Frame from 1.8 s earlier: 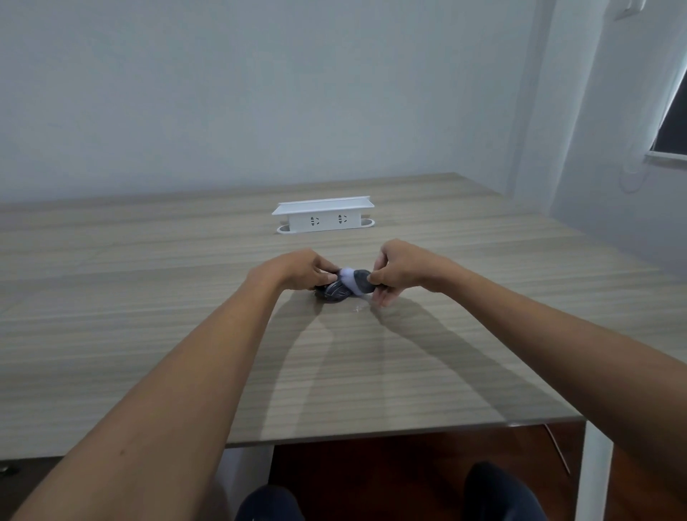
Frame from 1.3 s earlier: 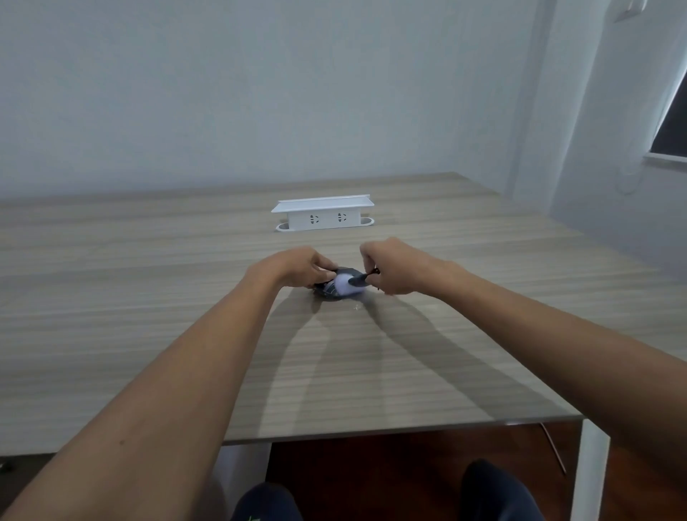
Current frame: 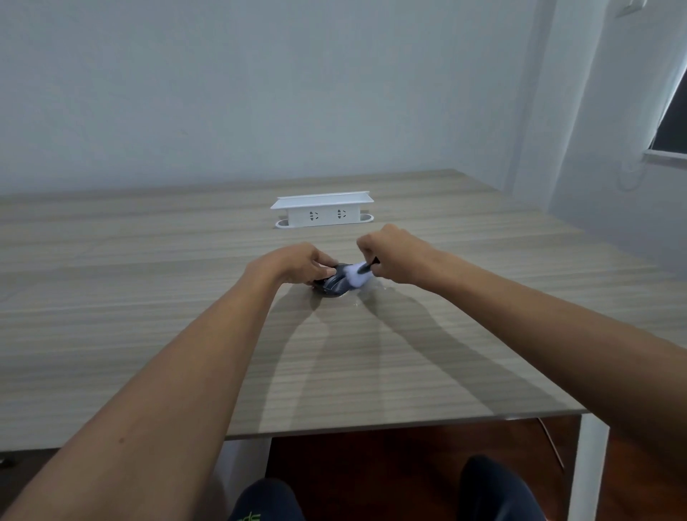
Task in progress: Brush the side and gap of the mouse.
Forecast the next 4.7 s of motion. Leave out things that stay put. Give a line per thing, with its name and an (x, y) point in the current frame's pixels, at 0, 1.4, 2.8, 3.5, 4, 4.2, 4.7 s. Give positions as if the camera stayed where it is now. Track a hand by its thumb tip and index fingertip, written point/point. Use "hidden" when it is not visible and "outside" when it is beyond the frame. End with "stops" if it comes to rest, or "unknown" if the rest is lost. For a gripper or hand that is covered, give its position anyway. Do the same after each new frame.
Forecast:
black computer mouse: (332, 281) (332, 281) (330, 279) (317, 284) (318, 281) (315, 279) (312, 279)
small brush with white bristles and dark handle: (363, 271) (351, 268) (353, 270) (337, 262) (346, 264) (348, 272) (344, 281)
left hand: (331, 271)/(339, 265) (331, 270)/(339, 265) (330, 268)/(338, 265) (321, 294)/(318, 266) (313, 296)/(320, 264) (312, 295)/(319, 265) (312, 294)/(318, 270)
right hand: (379, 260)/(371, 262) (355, 270)/(365, 265) (364, 269)/(373, 264) (351, 259)/(356, 256) (356, 262)/(356, 273) (362, 262)/(357, 273) (358, 269)/(357, 276)

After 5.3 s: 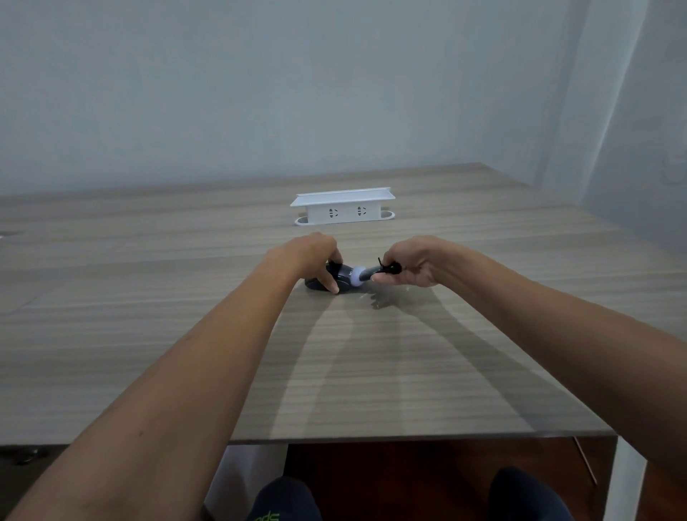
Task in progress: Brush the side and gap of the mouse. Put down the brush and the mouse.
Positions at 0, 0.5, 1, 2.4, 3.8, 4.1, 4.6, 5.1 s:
small brush with white bristles and dark handle: (369, 274) (370, 272) (374, 270) (357, 264) (366, 265) (384, 253) (422, 247) (418, 273)
left hand: (335, 292)/(334, 271) (337, 291)/(332, 273) (338, 291)/(333, 272) (341, 286)/(332, 278) (342, 284)/(330, 277) (336, 290)/(345, 263) (315, 275)/(348, 272) (306, 271)/(344, 276)
right hand: (384, 267)/(382, 273) (386, 266)/(384, 268) (385, 267)/(385, 270) (369, 254)/(372, 258) (376, 252)/(377, 257) (394, 244)/(400, 248) (436, 255)/(442, 255) (432, 281)/(437, 276)

